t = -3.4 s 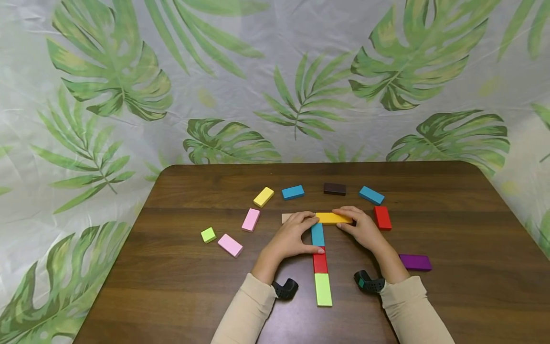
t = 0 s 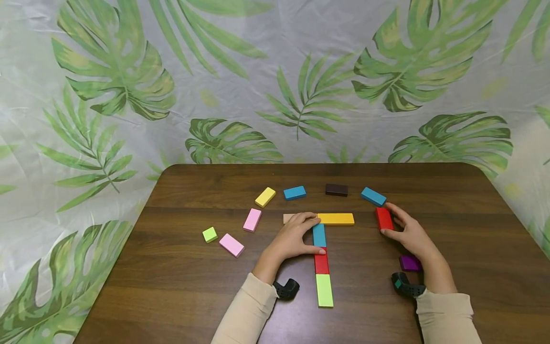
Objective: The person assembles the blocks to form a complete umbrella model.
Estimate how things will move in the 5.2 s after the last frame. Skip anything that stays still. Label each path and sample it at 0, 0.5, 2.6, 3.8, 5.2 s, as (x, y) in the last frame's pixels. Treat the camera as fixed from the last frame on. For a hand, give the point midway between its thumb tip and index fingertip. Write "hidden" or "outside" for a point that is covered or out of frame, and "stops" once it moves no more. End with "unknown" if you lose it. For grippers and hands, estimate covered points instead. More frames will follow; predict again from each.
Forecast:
red block: (384, 219) (384, 218) (361, 211) stops
right hand: (386, 216) (386, 217) (363, 209) (359, 211) (369, 197)

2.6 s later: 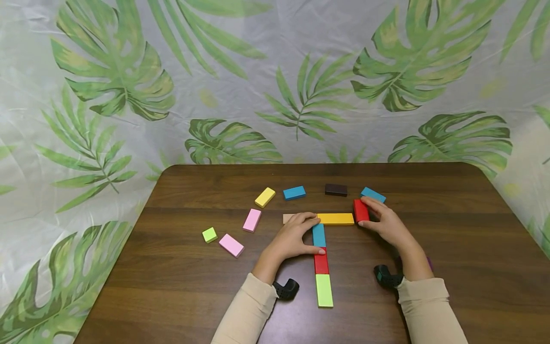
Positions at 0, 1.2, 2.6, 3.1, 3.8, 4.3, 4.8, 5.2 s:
right hand: (362, 209) (358, 211) (368, 197) (375, 196) (379, 195) (377, 195) (376, 195) (373, 193)

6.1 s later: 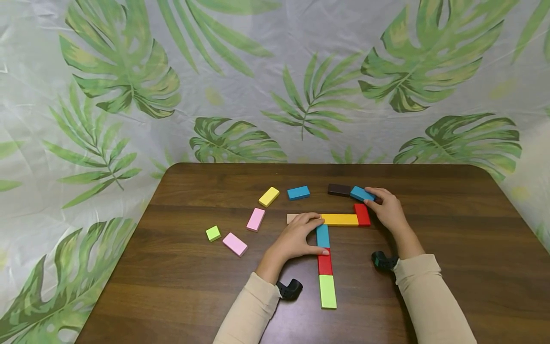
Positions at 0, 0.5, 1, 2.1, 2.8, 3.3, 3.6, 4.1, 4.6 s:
blue block: (363, 194) (358, 194) (355, 194) (353, 195) (348, 193) stops
right hand: (367, 194) (364, 193) (361, 193) (360, 194) (355, 189) (345, 185) (342, 185) stops

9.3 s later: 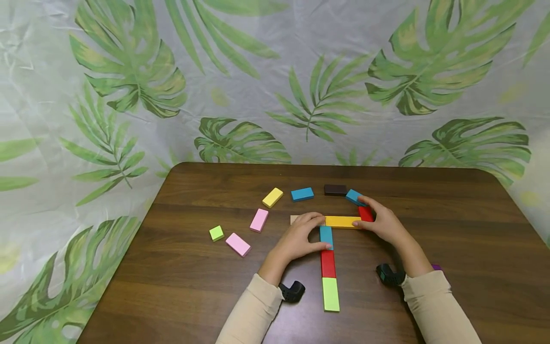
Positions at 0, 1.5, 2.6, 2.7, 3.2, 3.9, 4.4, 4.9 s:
pink block: (260, 220) (260, 220) (261, 221) (261, 221) (267, 218) (279, 218) (282, 217) (284, 215)
left hand: (331, 230) (274, 212) (266, 219) (267, 219) (271, 216) (285, 217) (287, 216) (289, 214)

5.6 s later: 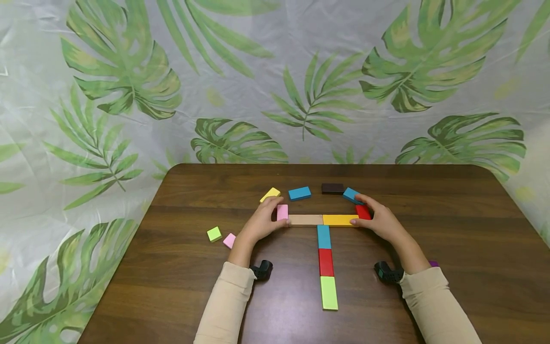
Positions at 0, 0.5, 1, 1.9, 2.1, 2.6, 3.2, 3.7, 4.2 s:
left hand: (290, 209) (296, 195) (300, 192) (297, 193) (296, 193) (292, 195) stops

